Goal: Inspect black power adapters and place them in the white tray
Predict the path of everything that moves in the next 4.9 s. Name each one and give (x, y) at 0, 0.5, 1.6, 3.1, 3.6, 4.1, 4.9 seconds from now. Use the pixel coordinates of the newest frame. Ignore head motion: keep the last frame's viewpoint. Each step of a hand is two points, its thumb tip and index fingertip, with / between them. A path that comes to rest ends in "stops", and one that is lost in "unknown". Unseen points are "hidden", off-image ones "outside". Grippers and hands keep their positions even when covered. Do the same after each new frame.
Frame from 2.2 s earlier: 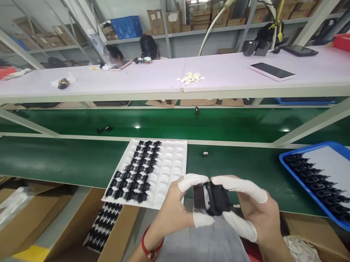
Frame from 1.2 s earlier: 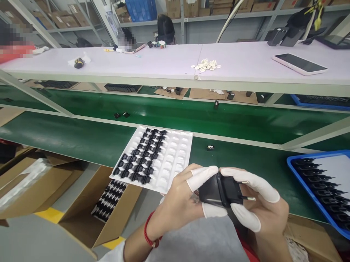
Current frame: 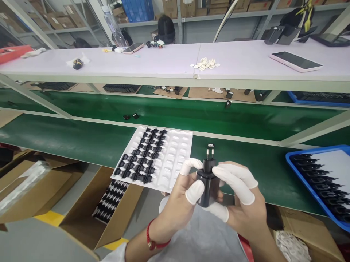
black two-pin power adapter: (207, 183) (206, 187) (204, 182) (203, 191) (200, 186) (201, 189) (192, 175)
left hand: (206, 181)/(207, 168) (202, 182)/(204, 164) (191, 175)/(197, 161) unknown
right hand: (205, 192)/(212, 170) (203, 194)/(212, 175) (201, 194)/(215, 166) (198, 202)/(213, 171) (197, 198)/(206, 176) (196, 198)/(200, 171) (200, 195)/(203, 172)

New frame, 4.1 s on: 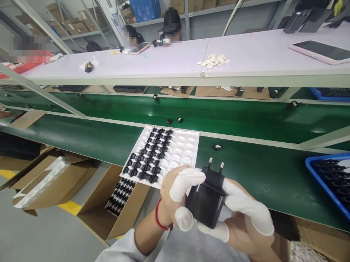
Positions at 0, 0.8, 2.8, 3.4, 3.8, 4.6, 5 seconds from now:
black two-pin power adapter: (207, 199) (198, 181) (224, 162) stops
black adapter body: hidden hidden (196, 123) (200, 136) (205, 150) (141, 213) (115, 192)
black two-pin plug cap: hidden hidden hidden hidden hidden (161, 158) (156, 152)
left hand: (183, 227)/(206, 178) (197, 182)/(205, 167) (195, 126)/(193, 125) (208, 123)/(205, 123) (210, 154)/(207, 146) (142, 210)/(141, 207) (106, 190)/(125, 184)
right hand: (202, 212)/(207, 183) (206, 206)/(210, 182) (230, 143)/(231, 141) unknown

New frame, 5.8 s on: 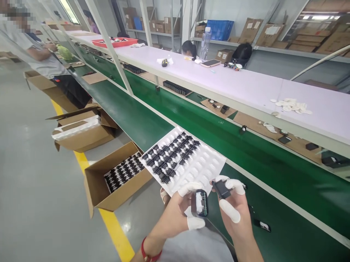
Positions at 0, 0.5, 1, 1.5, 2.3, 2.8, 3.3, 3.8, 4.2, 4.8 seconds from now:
black adapter body: (199, 203) (241, 219) (260, 234) (265, 244) (278, 253) (285, 253) (290, 254) (272, 251) (225, 206) (231, 207)
black two-pin plug cap: (221, 189) (260, 221) (283, 239) (286, 250) (289, 253) (289, 246) (259, 213) (249, 215) (219, 192) hidden
left hand: (206, 230)/(201, 189) (248, 245)/(236, 197) outside/(253, 208) outside/(261, 218) outside/(272, 221) outside/(272, 222) (267, 241)/(253, 210) (227, 219)/(230, 215) (215, 192)/(211, 182) (221, 210)/(220, 197)
right hand: (218, 199)/(224, 187) (263, 226)/(269, 223) (281, 244)/(299, 245) (286, 258)/(302, 259) outside/(301, 260) outside/(311, 253) (244, 235)/(270, 219) (240, 233)/(257, 222) (215, 212)/(213, 190) (223, 201)/(225, 197)

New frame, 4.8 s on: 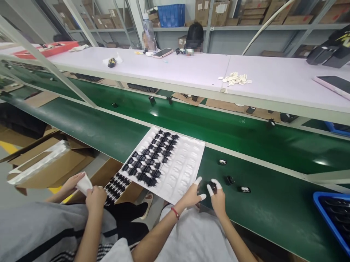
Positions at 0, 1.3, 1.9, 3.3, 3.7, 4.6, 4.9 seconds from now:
black adapter body: (222, 162) (167, 195) (144, 208) (178, 205) (195, 219) stops
black two-pin plug cap: hidden hidden (165, 164) (203, 180) (215, 180) (218, 214) (219, 211)
left hand: (206, 192)/(204, 182) (171, 185)/(177, 188) (150, 201)/(157, 200) (172, 190)/(190, 183) (187, 218)/(207, 193) (219, 240)/(210, 189) (221, 235)/(211, 192)
right hand: (208, 183)/(210, 180) (171, 177)/(172, 175) (161, 168)/(162, 164) (195, 184)/(201, 171) (216, 180)/(223, 165) (212, 223)/(222, 198) (216, 223)/(221, 196)

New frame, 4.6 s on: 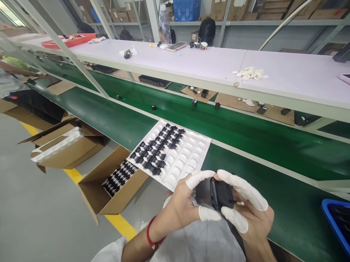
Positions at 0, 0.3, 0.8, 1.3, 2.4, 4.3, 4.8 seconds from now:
black adapter body: (205, 193) (205, 192) (203, 189) (213, 191) (220, 176) hidden hidden
black adapter body: (248, 188) (248, 188) (248, 188) (248, 188) (248, 188) (216, 181) (157, 194)
black two-pin plug cap: (224, 195) (224, 192) (220, 188) (222, 185) (214, 163) hidden hidden
left hand: (223, 217)/(217, 175) (225, 214)/(217, 177) (220, 212)/(211, 173) (226, 207)/(213, 189) (208, 162)/(224, 170) (199, 183)/(201, 182) (155, 189)/(163, 193)
right hand: (218, 202)/(230, 178) (221, 201)/(229, 177) (218, 193)/(223, 171) (219, 196)/(222, 175) (211, 183)/(222, 162) (220, 184)/(219, 182) (158, 160)/(160, 157)

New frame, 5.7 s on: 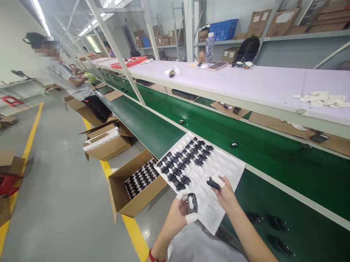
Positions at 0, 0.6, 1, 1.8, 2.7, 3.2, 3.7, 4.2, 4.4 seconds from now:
black adapter body: (192, 203) (242, 228) (268, 244) outside (289, 241) outside outside outside outside
black two-pin plug cap: (214, 184) (268, 235) (289, 249) outside (285, 215) (301, 232) (296, 234) outside outside
left hand: (201, 221)/(193, 195) (257, 253)/(248, 214) outside/(274, 226) outside/(325, 247) (298, 242)/(280, 197) (301, 250)/(316, 246) (286, 231)/(315, 249) outside outside
right hand: (210, 172)/(210, 177) (269, 233)/(268, 235) (292, 249)/(295, 252) (311, 247)/(327, 258) outside outside/(316, 250) outside/(306, 259) outside outside

